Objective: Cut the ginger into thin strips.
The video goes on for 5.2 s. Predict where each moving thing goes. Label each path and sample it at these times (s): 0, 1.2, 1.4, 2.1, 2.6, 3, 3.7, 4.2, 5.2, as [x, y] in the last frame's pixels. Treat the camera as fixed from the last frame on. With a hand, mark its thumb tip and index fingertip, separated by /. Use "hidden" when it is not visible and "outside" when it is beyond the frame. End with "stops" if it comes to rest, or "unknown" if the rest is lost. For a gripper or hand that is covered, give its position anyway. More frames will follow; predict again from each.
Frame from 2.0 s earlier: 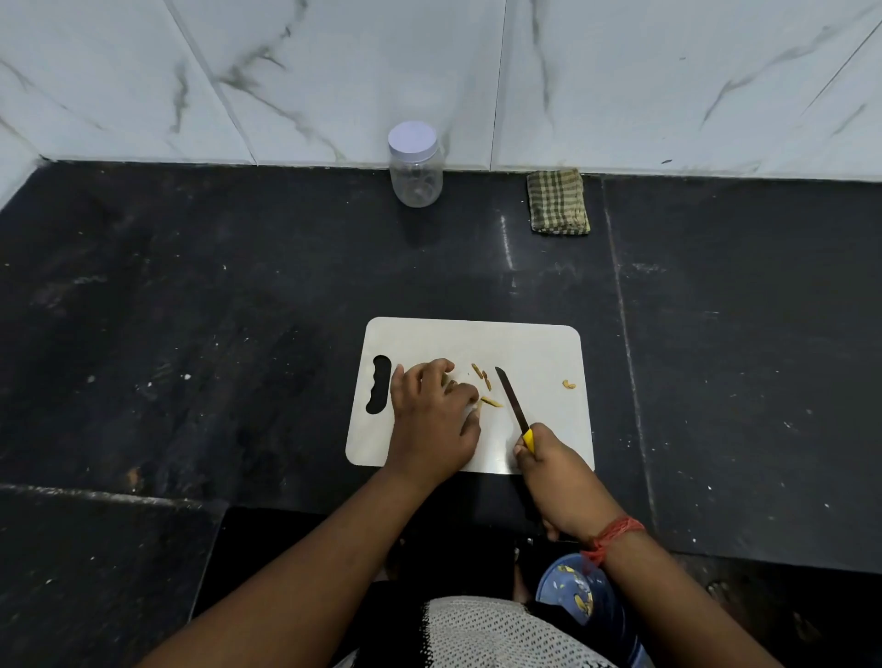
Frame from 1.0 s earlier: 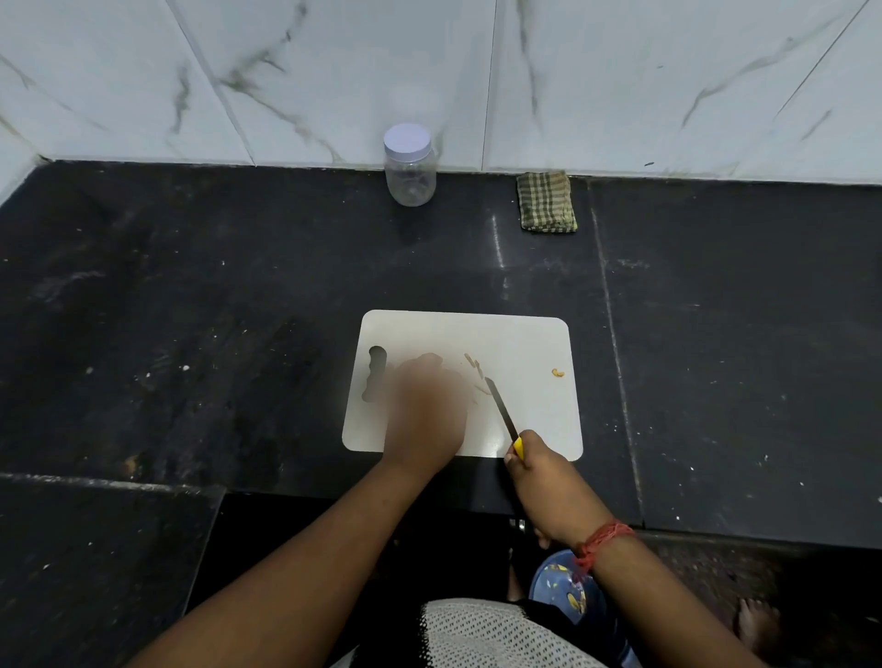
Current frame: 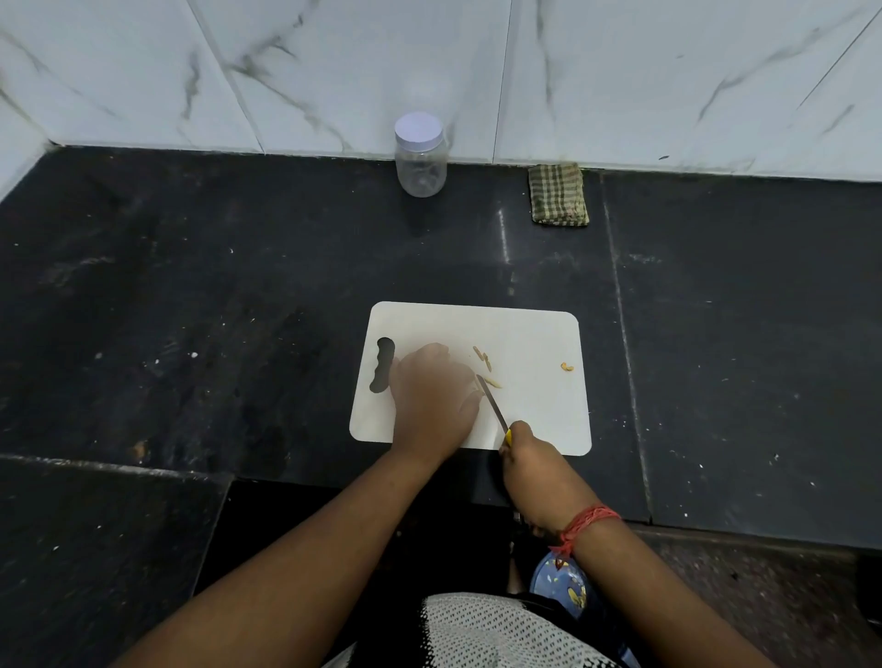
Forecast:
yellow-handled knife: [500, 417] [500, 417] [500, 416] [501, 418] [512, 421] [524, 402] [540, 382] [535, 380] [533, 375]
left hand: [473, 393]/[467, 382] [474, 390]/[469, 381] [474, 391]/[469, 381] [467, 384]/[470, 380] [462, 380]/[468, 380] [478, 386]/[475, 382] [459, 381]/[457, 374] [463, 373]/[458, 374] [473, 378]/[471, 373]
right hand: [512, 450]/[511, 451] [523, 457]/[514, 448] [524, 457]/[514, 448] [523, 461]/[514, 451] [520, 453]/[522, 456] [521, 426]/[530, 442] [534, 406]/[542, 422] [530, 403]/[537, 419] [528, 398]/[537, 413]

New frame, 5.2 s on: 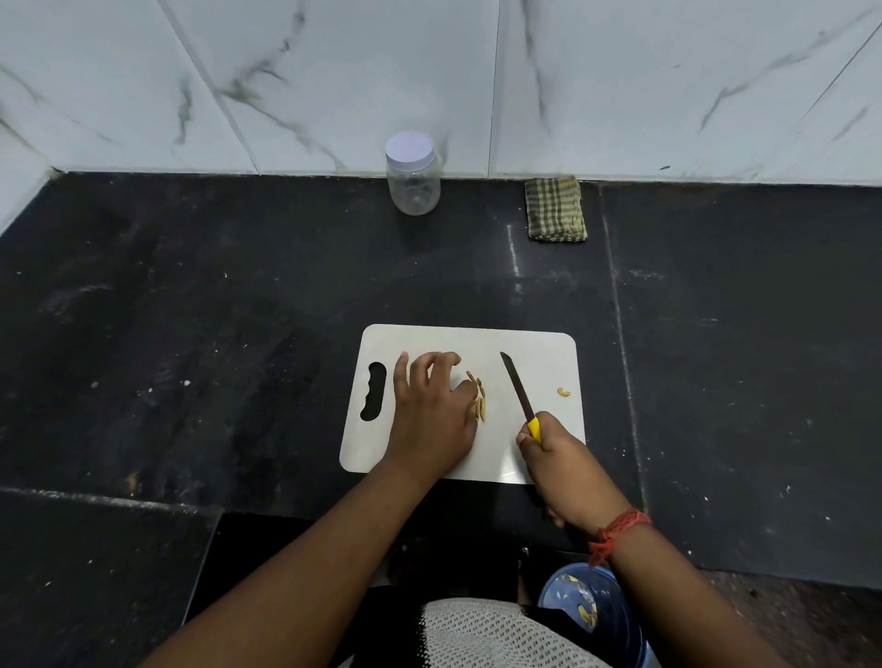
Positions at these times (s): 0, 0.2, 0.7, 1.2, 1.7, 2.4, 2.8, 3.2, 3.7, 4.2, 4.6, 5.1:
yellow-handled knife: [525, 405] [526, 405] [589, 384] [615, 382] [552, 364] [554, 360] [553, 359] [549, 359] [547, 364] [528, 370] [522, 374] [520, 373]
larger oval ginger piece: [433, 384] [433, 384] [433, 384] [433, 384] hidden hidden hidden hidden hidden hidden [430, 373] [414, 368]
left hand: [465, 406]/[463, 399] [462, 401]/[461, 400] [529, 386]/[520, 380] [506, 384]/[510, 374] [467, 413]/[455, 410] [470, 399]/[461, 399] [489, 402]/[473, 386] [487, 416]/[473, 391] [473, 395]/[468, 379] [434, 395]/[436, 390] [425, 383]/[428, 377] [408, 374]/[410, 361]
right hand: [520, 430]/[529, 446] [520, 429]/[527, 446] [574, 406]/[578, 426] [601, 403]/[598, 423] [544, 388]/[545, 406] [546, 383]/[544, 400] [545, 382]/[544, 400] [540, 381]/[541, 400] [540, 388]/[540, 406] [523, 391]/[521, 410] [516, 395]/[516, 416] [515, 396]/[515, 416]

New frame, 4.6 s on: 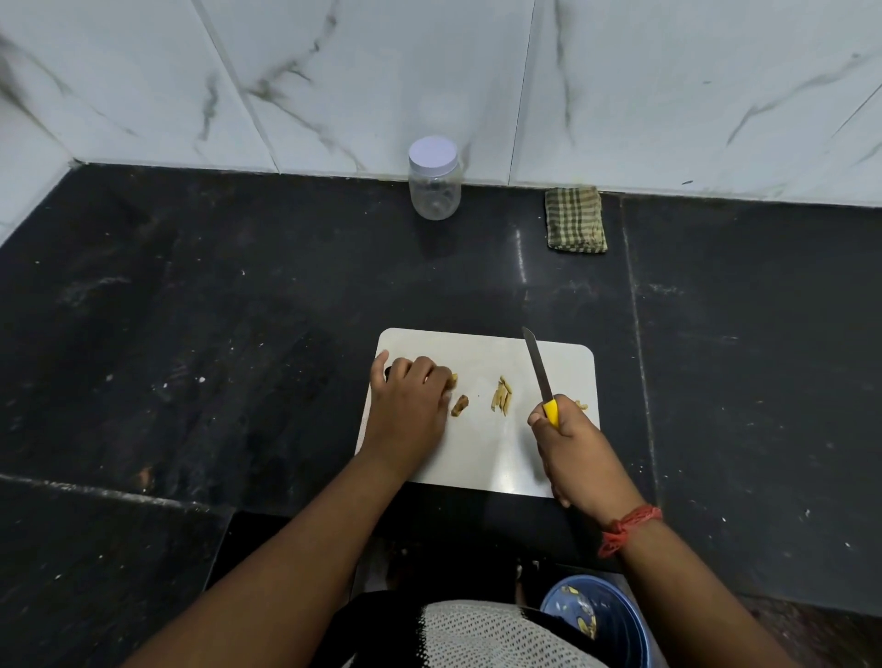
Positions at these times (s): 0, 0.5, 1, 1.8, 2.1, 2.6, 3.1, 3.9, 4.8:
yellow-handled knife: [544, 386] [542, 385] [530, 390] [486, 419] [484, 418] [491, 434] [496, 428] [484, 425] [489, 427]
left hand: [442, 390]/[445, 384] [425, 380]/[427, 367] [464, 402]/[457, 388] [459, 400]/[453, 389] stops
right hand: [537, 407]/[536, 428] [536, 408]/[535, 428] [523, 411]/[526, 431] [490, 440]/[497, 447] [495, 453]/[494, 446] [515, 479]/[507, 463] [504, 460]/[510, 463] [501, 454]/[499, 458] [501, 462]/[499, 459]

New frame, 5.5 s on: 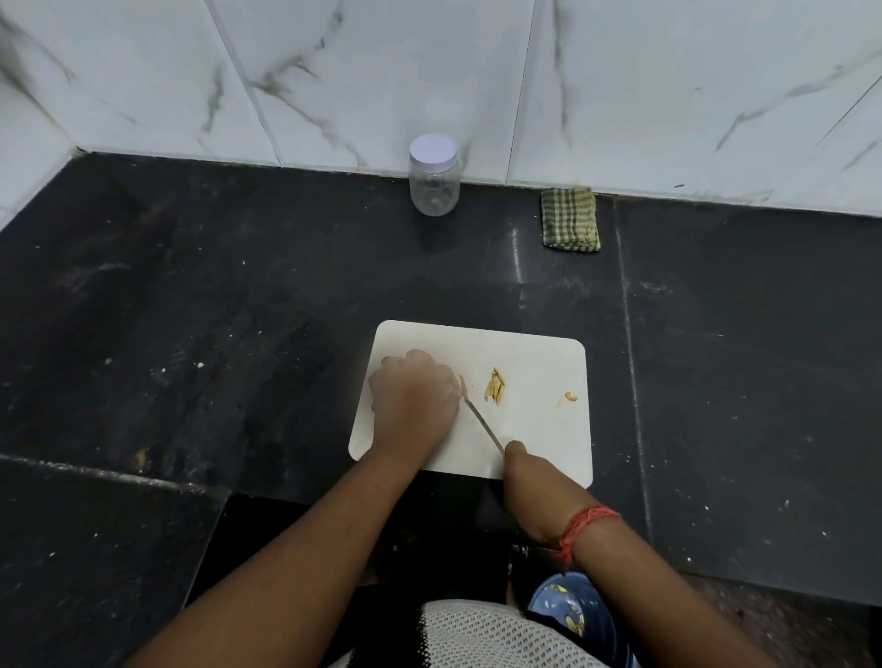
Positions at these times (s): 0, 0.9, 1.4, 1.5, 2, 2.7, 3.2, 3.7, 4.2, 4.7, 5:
yellow-handled knife: [495, 439] [489, 422] [474, 415] [474, 415] [477, 413] [486, 410] [482, 409] [471, 413] [468, 413] [463, 408] [462, 408]
left hand: [452, 391]/[446, 380] [438, 389]/[436, 376] [437, 404]/[438, 384] [437, 404]/[440, 384] [438, 404]/[441, 382] [437, 401]/[435, 384] [438, 397]/[438, 385] [438, 394]/[430, 384] [435, 385]/[432, 381] stops
right hand: [523, 479]/[511, 469] [496, 448]/[500, 458] [485, 443]/[489, 445] [487, 444]/[487, 444] [491, 443]/[491, 445] [491, 436]/[497, 442] [487, 436]/[492, 443] [478, 439]/[483, 447] [472, 437]/[477, 445] stops

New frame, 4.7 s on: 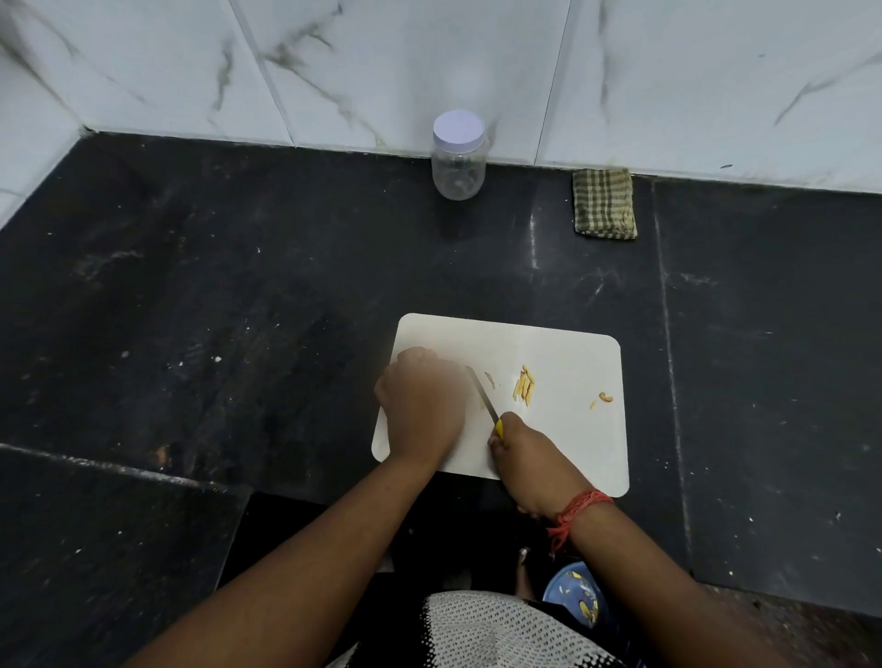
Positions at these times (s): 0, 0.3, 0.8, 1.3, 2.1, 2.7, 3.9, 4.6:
yellow-handled knife: [492, 410] [491, 410] [489, 408] [493, 421] [510, 424] [520, 413] [511, 430] [517, 435]
left hand: [461, 384]/[456, 379] [461, 386]/[454, 379] [459, 383]/[448, 345] [458, 379]/[444, 329] [453, 378]/[442, 332] [453, 379]/[443, 339] [474, 393]/[459, 364] [477, 387]/[459, 357]
right hand: [497, 434]/[503, 445] [498, 435]/[503, 445] [502, 441]/[505, 447] [512, 463]/[509, 457] [518, 452]/[519, 458] [523, 440]/[527, 450] [518, 458]/[521, 462] [519, 459]/[523, 475]

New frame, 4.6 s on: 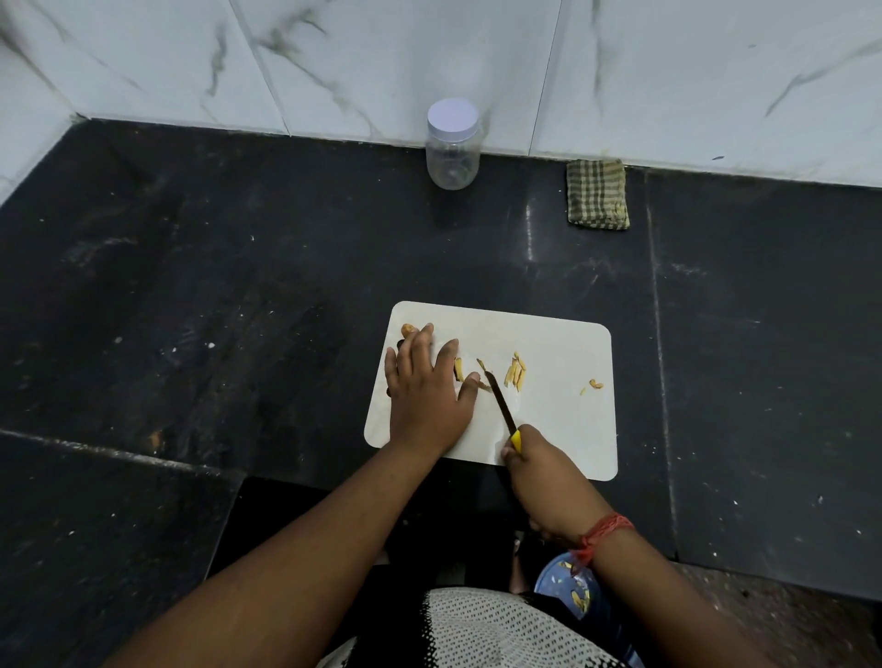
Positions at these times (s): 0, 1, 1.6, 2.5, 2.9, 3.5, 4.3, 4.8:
yellow-handled knife: [507, 419] [512, 420] [499, 412] [497, 416] [502, 429] [518, 438] [530, 420] [536, 415]
left hand: [469, 374]/[451, 344] [462, 373]/[453, 356] [466, 374]/[450, 344] [467, 372]/[458, 326] [465, 372]/[460, 327] [464, 372]/[459, 327] [478, 383]/[472, 370] [472, 381]/[467, 375]
right hand: [509, 443]/[513, 458] [517, 447]/[519, 455] [505, 439]/[510, 445] [514, 455]/[509, 447] [528, 475]/[516, 463] [519, 465]/[523, 476] [529, 447]/[535, 462] [534, 441]/[540, 455]

